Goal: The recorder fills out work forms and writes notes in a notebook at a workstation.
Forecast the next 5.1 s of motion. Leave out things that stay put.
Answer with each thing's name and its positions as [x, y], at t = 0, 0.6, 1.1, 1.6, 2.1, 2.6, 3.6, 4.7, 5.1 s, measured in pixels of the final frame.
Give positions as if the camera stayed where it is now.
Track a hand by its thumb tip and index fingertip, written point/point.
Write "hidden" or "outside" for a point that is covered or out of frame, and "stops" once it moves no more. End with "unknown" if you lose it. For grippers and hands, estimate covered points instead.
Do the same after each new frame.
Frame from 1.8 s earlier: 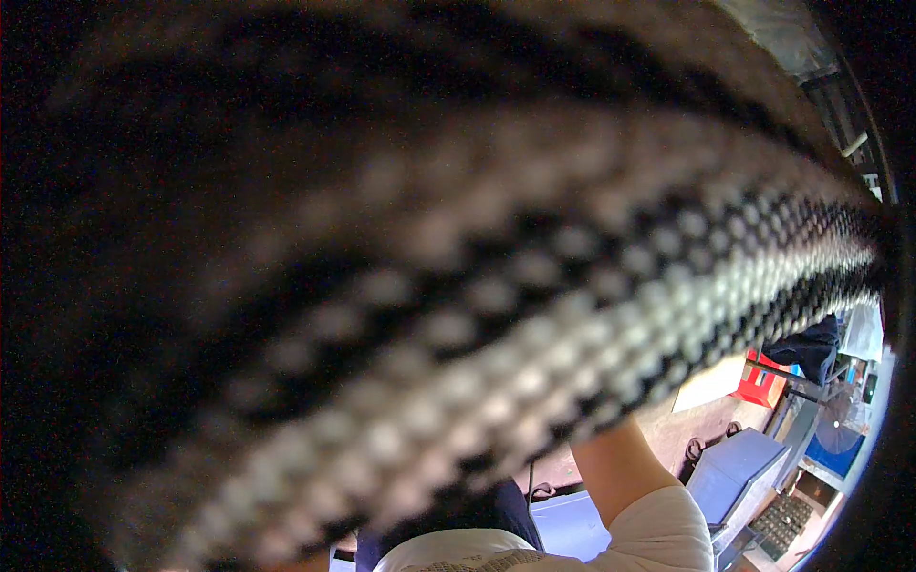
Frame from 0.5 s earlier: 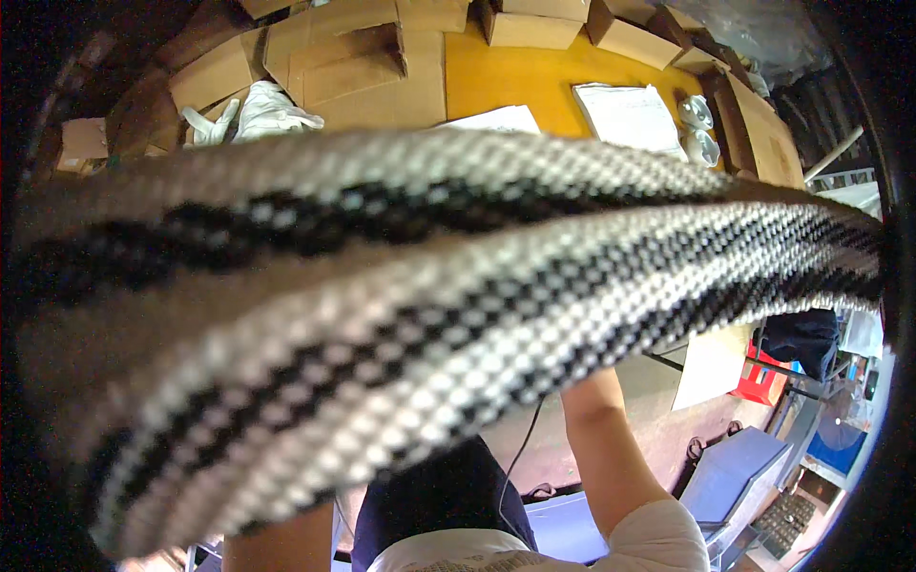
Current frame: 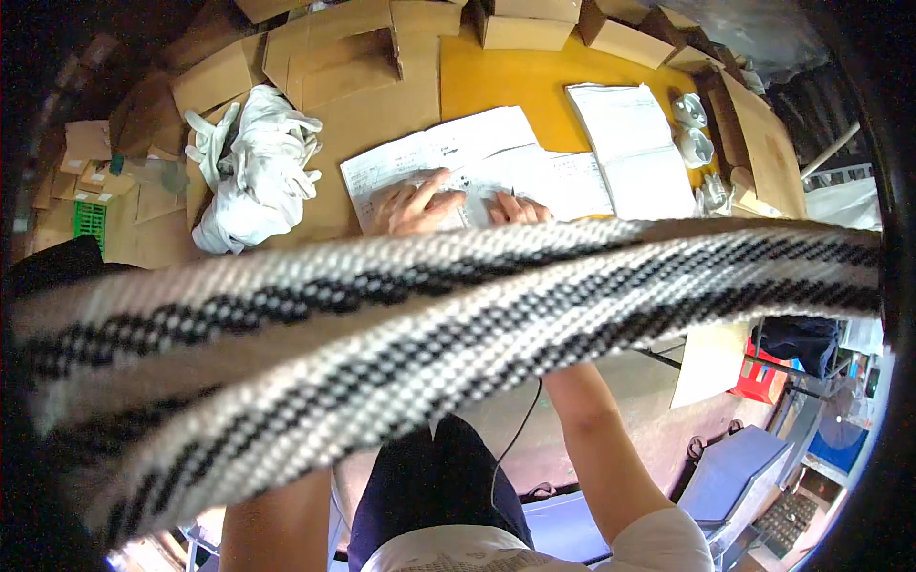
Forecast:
pen: [512, 194] hidden hidden hidden hidden hidden hidden [608, 302] [640, 319]
left hand: [445, 206]/[460, 194] [451, 211]/[466, 195] [450, 208]/[469, 196] [421, 222]/[425, 214] [431, 220]/[441, 210] [423, 224]/[414, 229] [458, 209]/[472, 191] [427, 209]/[460, 197] [437, 204]/[474, 200]
right hand: [495, 210]/[501, 194] [502, 212]/[509, 195] [495, 240]/[500, 238] [502, 232]/[503, 227] [507, 224]/[512, 215] [505, 229]/[507, 223] [521, 214]/[529, 192] [591, 249]/[584, 242] [618, 279]/[609, 280]

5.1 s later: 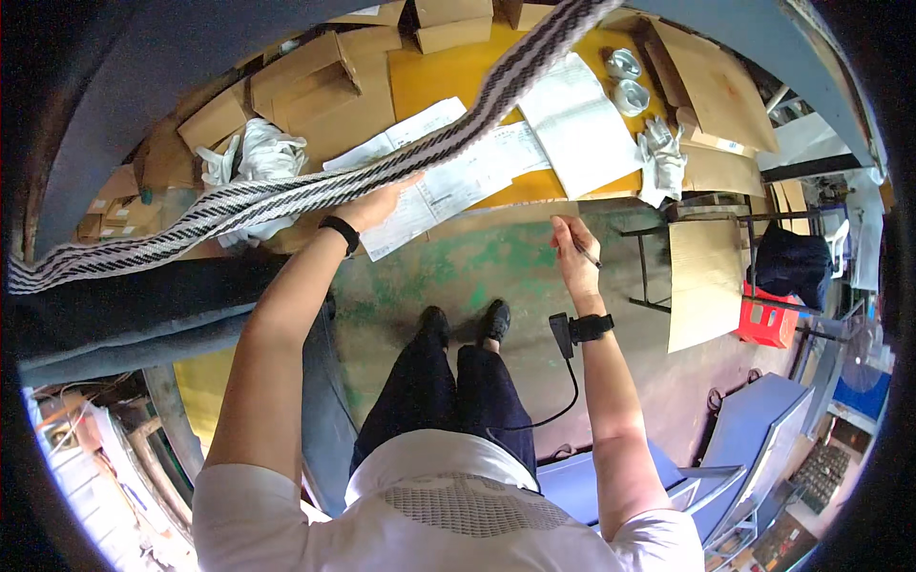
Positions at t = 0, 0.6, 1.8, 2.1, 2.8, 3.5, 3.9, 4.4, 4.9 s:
pen: [585, 253] [613, 234] [609, 144] [624, 148] [614, 142] [629, 177] [644, 152] [667, 113] [617, 184]
large notepad of printed forms: [577, 124] [577, 124] [565, 120] [561, 125] [562, 125] [564, 142] [571, 142] [588, 139] [568, 146]
left hand: [394, 187]/[423, 178] [384, 176]/[390, 166] [469, 192]/[455, 161] [517, 185]/[512, 184] [549, 179]/[530, 179] [532, 202]/[516, 191] [556, 227]/[546, 190] [536, 133]/[519, 128] [502, 80]/[490, 81]
right hand: [555, 220]/[552, 223] [578, 214]/[575, 227] [600, 152]/[620, 136] [613, 157]/[632, 140] [609, 154]/[618, 145] [615, 190]/[629, 194] [629, 176]/[627, 188] [647, 119]/[636, 125] [603, 198]/[622, 199]

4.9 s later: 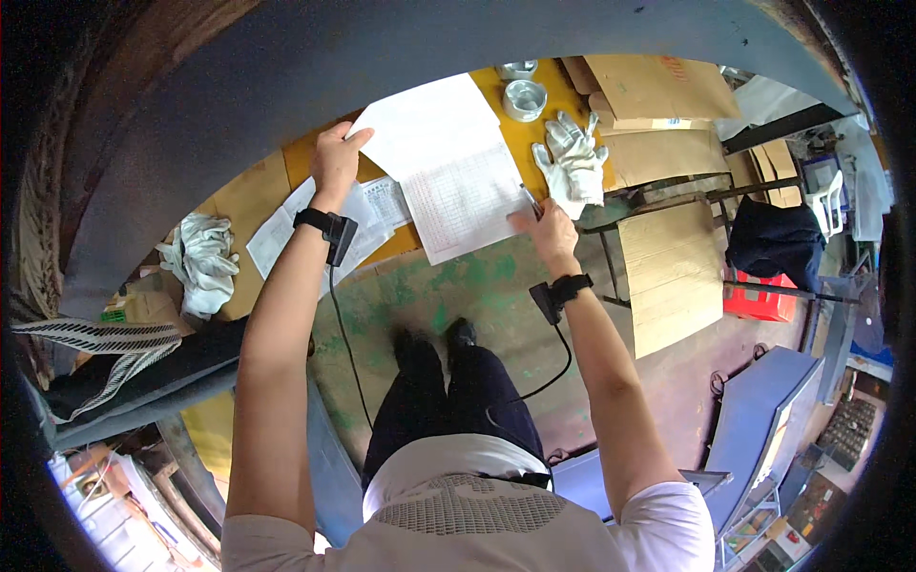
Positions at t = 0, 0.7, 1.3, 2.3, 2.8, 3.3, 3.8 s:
pen: [531, 200] [534, 193] [564, 180] [534, 198] [538, 155] [533, 92] [540, 174]
left hand: [369, 131]/[364, 132] [413, 164]/[394, 150] [438, 197]/[423, 186] [381, 135]/[379, 132] [400, 163]/[399, 155] [405, 182]/[390, 174] [390, 124]/[379, 134]
right hand: [515, 219]/[540, 214] [531, 207]/[544, 206] [539, 182]/[543, 195] [520, 219]/[538, 223] [519, 171]/[530, 181] [503, 100]/[510, 113] [531, 189]/[543, 188]

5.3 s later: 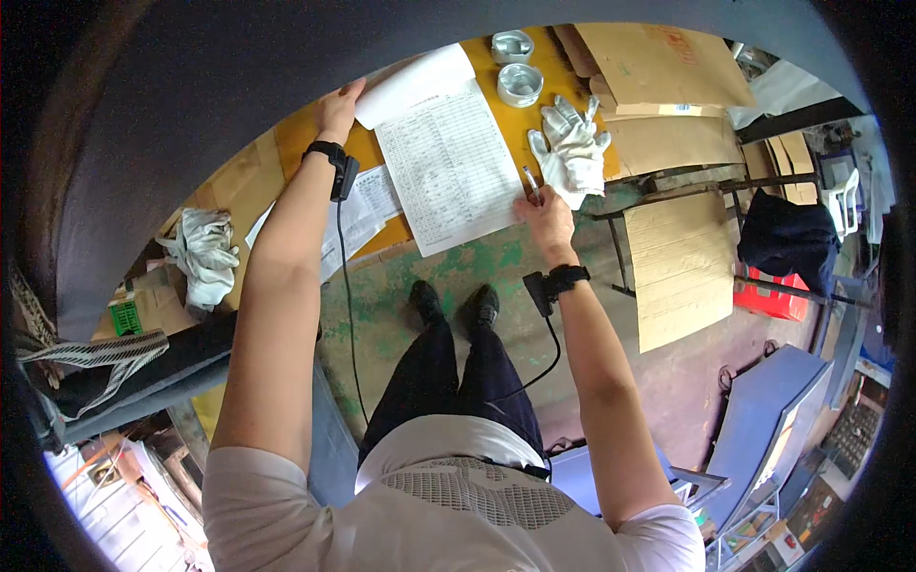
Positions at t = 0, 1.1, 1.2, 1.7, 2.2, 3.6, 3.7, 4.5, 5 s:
pen: [532, 184] [532, 179] [532, 180] [556, 191] [528, 164] [503, 151] stops
left hand: [364, 82]/[348, 81] [446, 192]/[445, 172] [447, 192]/[445, 172] [452, 190]/[451, 170] [451, 188]/[454, 169] [450, 190]/[449, 169] [448, 190]/[446, 169] [440, 194]/[435, 174] [440, 193]/[435, 173]
right hand: [518, 204]/[534, 203] [519, 199]/[536, 198] [518, 199]/[536, 198] [535, 187]/[552, 192] [521, 139]/[495, 163] [468, 131]/[478, 155] stops

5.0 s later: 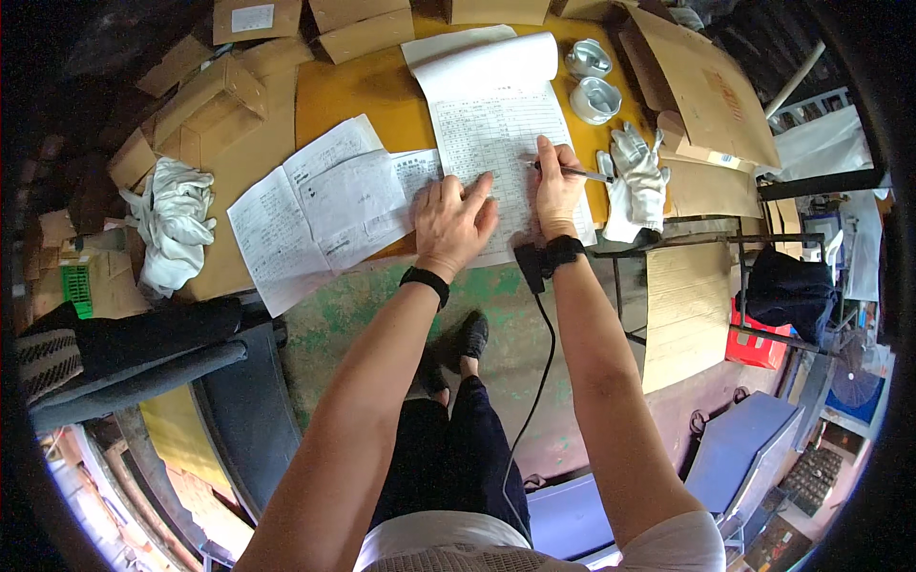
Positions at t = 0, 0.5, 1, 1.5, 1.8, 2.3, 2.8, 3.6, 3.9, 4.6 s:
small paper slip: [352, 190] [352, 190] [352, 190] [352, 190] [351, 188] [347, 144] [392, 177] [386, 184] stops
left hand: [489, 203]/[490, 178] [490, 202]/[491, 177] [492, 201]/[491, 178] [496, 205]/[488, 178] [421, 195]/[369, 176] [342, 183]/[336, 185] [365, 211]/[371, 210] [367, 214]/[371, 213] [367, 215]/[371, 212] [356, 210]/[346, 214]

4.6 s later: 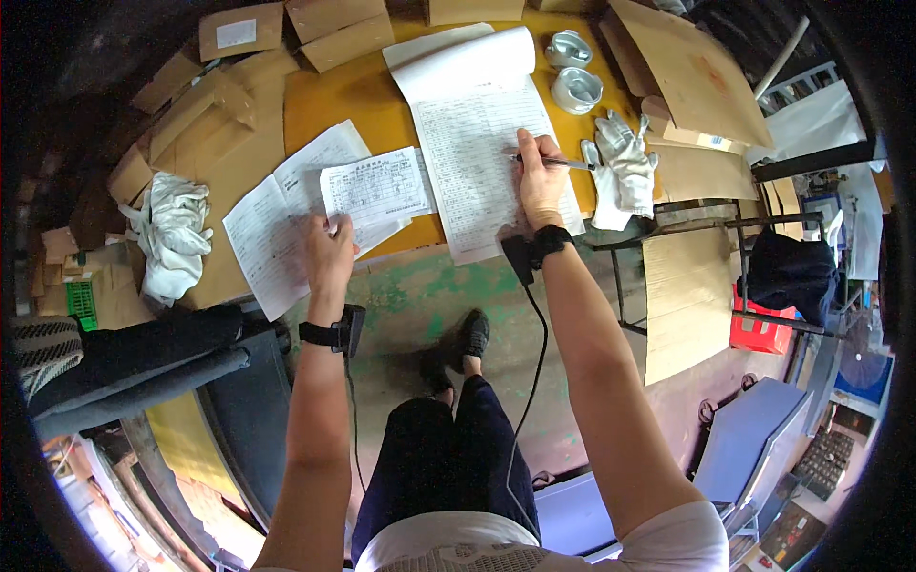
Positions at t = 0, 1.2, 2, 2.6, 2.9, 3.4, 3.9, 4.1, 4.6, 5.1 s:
pen: [554, 160] [553, 161] [570, 158] [579, 150] [573, 149] [552, 154] [548, 150] stops
left hand: [346, 217]/[338, 221] [466, 195]/[471, 178] [467, 198]/[476, 183] stops
right hand: [520, 133]/[524, 160] [523, 132]/[525, 159] [546, 126]/[544, 152] [567, 119]/[556, 137] [539, 125]/[541, 142] [514, 131]/[519, 154] [506, 126]/[513, 148] [508, 128]/[517, 152] stops

